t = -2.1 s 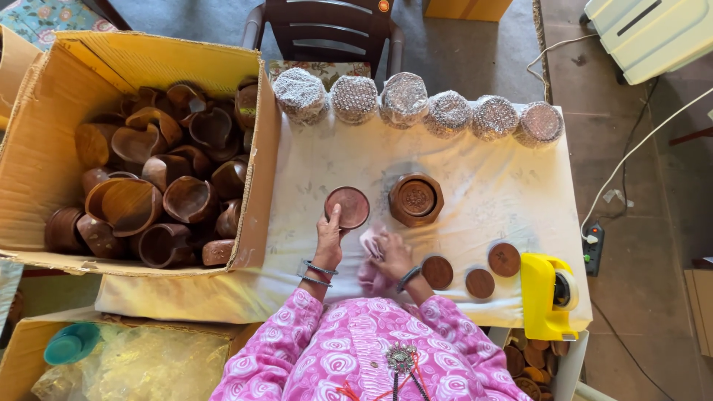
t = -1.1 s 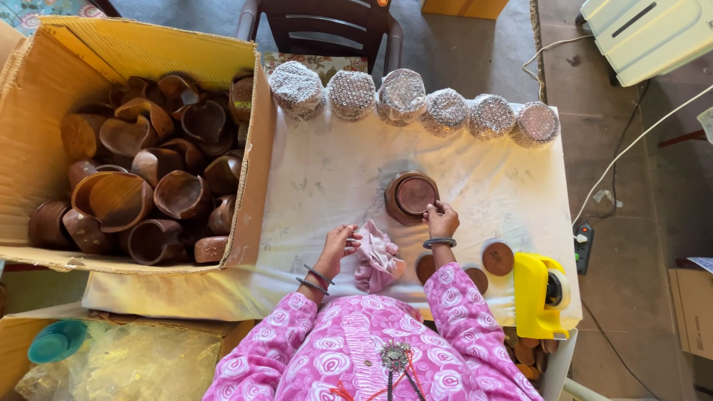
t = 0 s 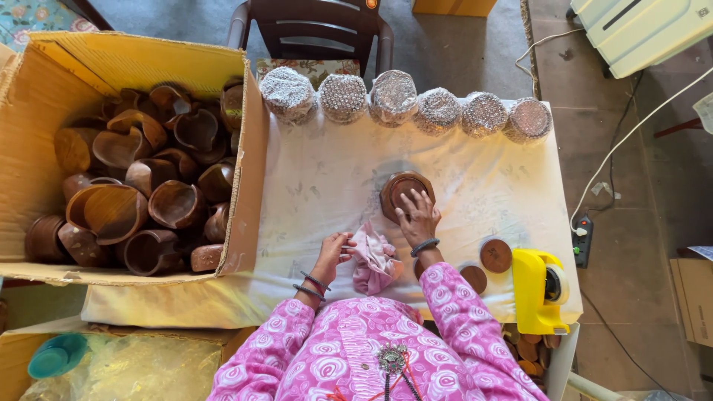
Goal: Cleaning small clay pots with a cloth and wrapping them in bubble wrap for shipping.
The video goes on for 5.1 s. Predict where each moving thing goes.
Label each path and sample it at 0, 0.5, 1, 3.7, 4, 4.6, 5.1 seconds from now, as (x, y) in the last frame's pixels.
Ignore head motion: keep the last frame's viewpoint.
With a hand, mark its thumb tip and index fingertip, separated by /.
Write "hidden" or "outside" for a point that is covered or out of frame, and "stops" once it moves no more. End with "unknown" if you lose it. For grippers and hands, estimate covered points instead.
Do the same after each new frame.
round reddish wooden coaster: (408, 194) (391, 189) stops
pink cloth: (374, 260) (375, 257) (371, 255) hidden (419, 250) stops
small dark wooden coaster: (420, 268) (428, 263) (469, 266) hidden hidden hidden hidden
clear bubble wrap sheet: hidden hidden hidden (120, 371) (144, 364) (214, 310) (253, 287)
left hand: (345, 234)/(352, 235) (359, 243)/(355, 231) (366, 263)/(369, 242) (80, 375)/(86, 369) (117, 354)/(122, 344) (204, 365)/(144, 370) outside
right hand: (399, 209)/(404, 194) (409, 262)/(422, 241) (425, 250)/(433, 233) unknown

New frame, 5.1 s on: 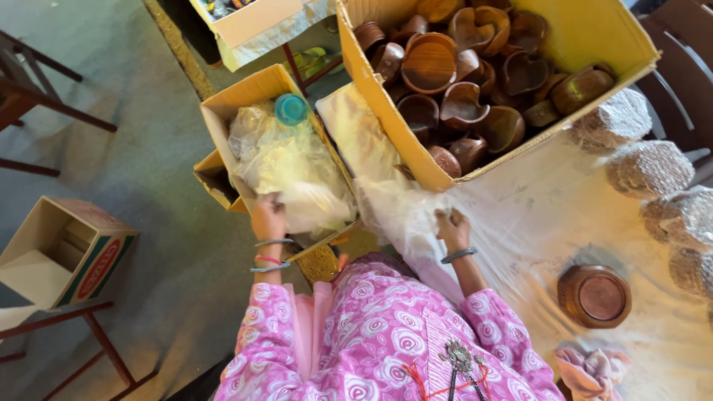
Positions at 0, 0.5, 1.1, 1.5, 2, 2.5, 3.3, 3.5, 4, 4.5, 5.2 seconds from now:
clear bubble wrap sheet: (401, 217) (343, 202) (319, 207) (325, 206) (366, 212) (413, 219) (499, 277) (521, 299) (545, 366) (554, 362) (565, 336)
crumpled clear plastic wrap: (306, 207) (261, 206) (244, 244) (258, 241) (302, 206) (294, 204) (294, 204) (294, 204) (294, 204) hidden hidden
left hand: (283, 203)/(281, 195) (259, 209)/(247, 200) (241, 253)/(230, 246) (252, 254)/(243, 249) (296, 224)/(287, 221) (355, 242)/(344, 223) (425, 257)/(422, 238) (519, 306)/(533, 259) (555, 323)/(549, 323) (575, 365)/(611, 341) (590, 329)/(586, 325)
right hand: (434, 211)/(434, 216) (356, 217)/(348, 197) (303, 258)/(294, 247) (330, 224)/(329, 220) (347, 231)/(345, 219) (442, 224)/(453, 214) (518, 306)/(515, 301) (533, 328)/(526, 322) outside/(579, 388) (597, 397)/(582, 382) (579, 376)/(579, 381)

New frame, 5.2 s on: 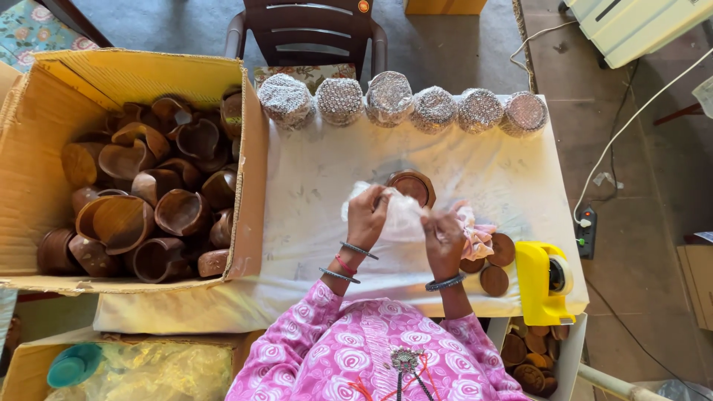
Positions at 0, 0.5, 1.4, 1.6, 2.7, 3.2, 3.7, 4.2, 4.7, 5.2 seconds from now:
clear bubble wrap sheet: (390, 214) (369, 204) (376, 206) (375, 214) (366, 218) (379, 225) (380, 215) (381, 272) (426, 214) (408, 204)
left hand: (389, 194)/(387, 193) (394, 202)/(390, 199) (355, 193)/(371, 187) (343, 194)/(355, 187) (387, 245)/(386, 243) (361, 235)/(368, 228) (346, 231)/(355, 230) (353, 264)/(354, 268) (415, 186)/(407, 191) (413, 148)/(406, 137)
right hand: (422, 220)/(429, 221) (419, 201)/(415, 201) (400, 199)/(371, 195) (393, 209)/(379, 205) (410, 239)/(408, 214) (448, 211)/(444, 212) (448, 226)/(440, 222) (421, 285)/(419, 291) (457, 249)/(459, 241) (454, 222)/(457, 222)

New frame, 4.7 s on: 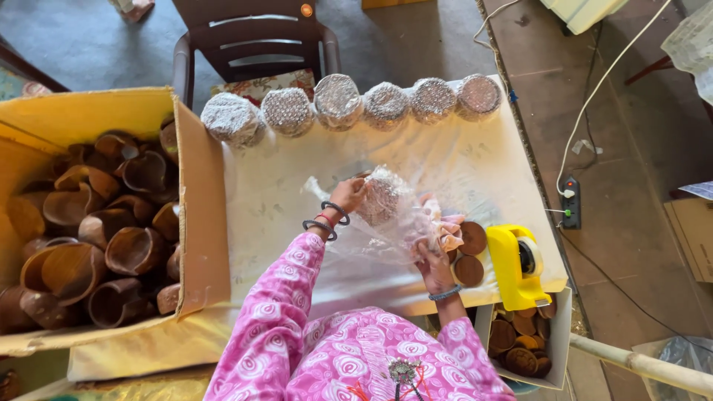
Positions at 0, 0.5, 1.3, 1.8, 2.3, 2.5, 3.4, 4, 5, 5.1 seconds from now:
octagonal wooden coaster holder: (378, 202) (378, 202) (378, 202) (378, 202) (378, 202) (378, 202) (372, 206) (373, 210) (364, 219) (364, 219)
clear bubble wrap sheet: (384, 214) (371, 204) (366, 201) (368, 201) (361, 201) (361, 202) (369, 206) (371, 207) (346, 224) (348, 221)
left hand: (370, 186)/(364, 192) (356, 150)/(348, 140) (349, 228)/(347, 220) (392, 227)/(388, 189) (380, 231)/(372, 183) (371, 235)/(365, 182) (362, 237)/(355, 181) (351, 239)/(356, 187) (305, 248)/(290, 242) (307, 250)/(296, 246)
right hand: (419, 245)/(421, 237) (420, 216)/(424, 215) (414, 219)/(424, 217) (414, 233)/(434, 215) (379, 190)/(376, 178) (377, 200)/(384, 181) (381, 223)/(389, 182) (391, 240)/(392, 188) (395, 252)/(402, 233) (397, 248)/(401, 238)

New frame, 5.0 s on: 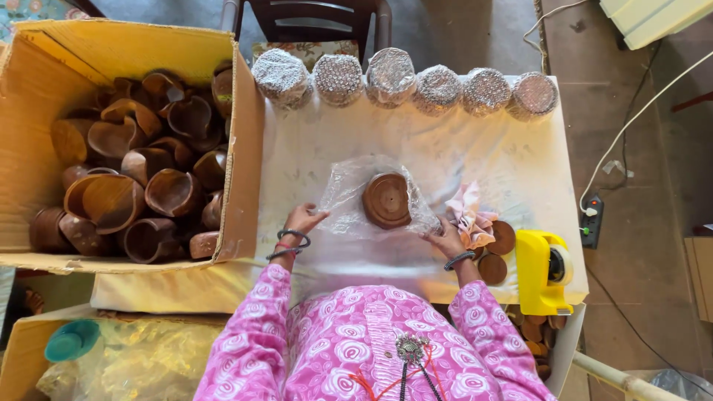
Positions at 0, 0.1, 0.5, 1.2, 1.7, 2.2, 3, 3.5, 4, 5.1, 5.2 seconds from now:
octagonal wooden coaster holder: (388, 200) (388, 200) (388, 200) (388, 200) (388, 200) (388, 200) (397, 201) (396, 173) stops
clear bubble wrap sheet: (373, 197) (374, 195) (375, 199) (379, 196) (383, 190) (391, 182) (391, 189) (394, 166) (397, 165) stops
left hand: (330, 213)/(313, 206) (331, 216)/(319, 211) (325, 213)/(327, 216) (311, 220)/(296, 214) (349, 194)/(338, 193) (369, 181)/(363, 175) (375, 211)/(365, 195) (365, 179)/(359, 170) (366, 165)/(361, 157) (369, 197)/(363, 177) (370, 205)/(358, 181)
right hand: (419, 233)/(427, 215) (419, 229)/(424, 221) (425, 216)/(428, 213) (441, 230)/(441, 225) (389, 224)/(393, 206) (390, 207)/(399, 190) (401, 212)/(422, 189) (403, 185)/(425, 166) (406, 178)/(410, 170) (404, 179)/(402, 172) (402, 181)/(402, 172)

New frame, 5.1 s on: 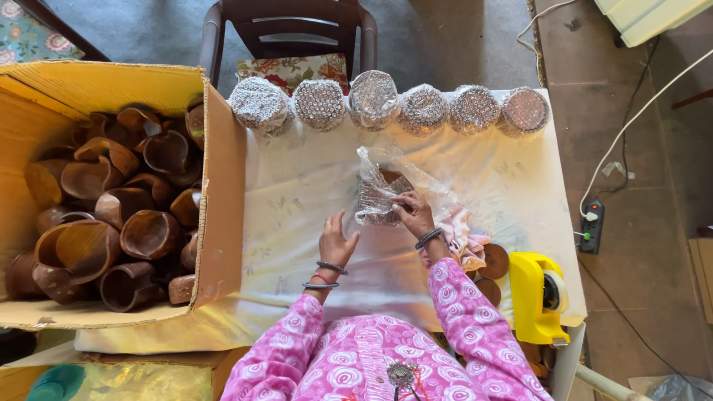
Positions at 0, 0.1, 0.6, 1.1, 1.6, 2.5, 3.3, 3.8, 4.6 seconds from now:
left hand: (358, 230)/(351, 210) (361, 237)/(347, 212) (376, 216)/(371, 209) (373, 213)/(370, 202) (370, 216)/(372, 213) (399, 222)/(401, 195) (401, 224)/(399, 197) (397, 228)/(393, 198) (394, 224)/(400, 189)
right hand: (394, 207)/(393, 199) (393, 209)/(392, 200) (400, 189)/(398, 186) (401, 204)/(399, 198) (412, 199)/(407, 196) (412, 194)/(412, 186) (399, 171)/(395, 164) (400, 194)/(400, 191) (417, 155)/(429, 154)

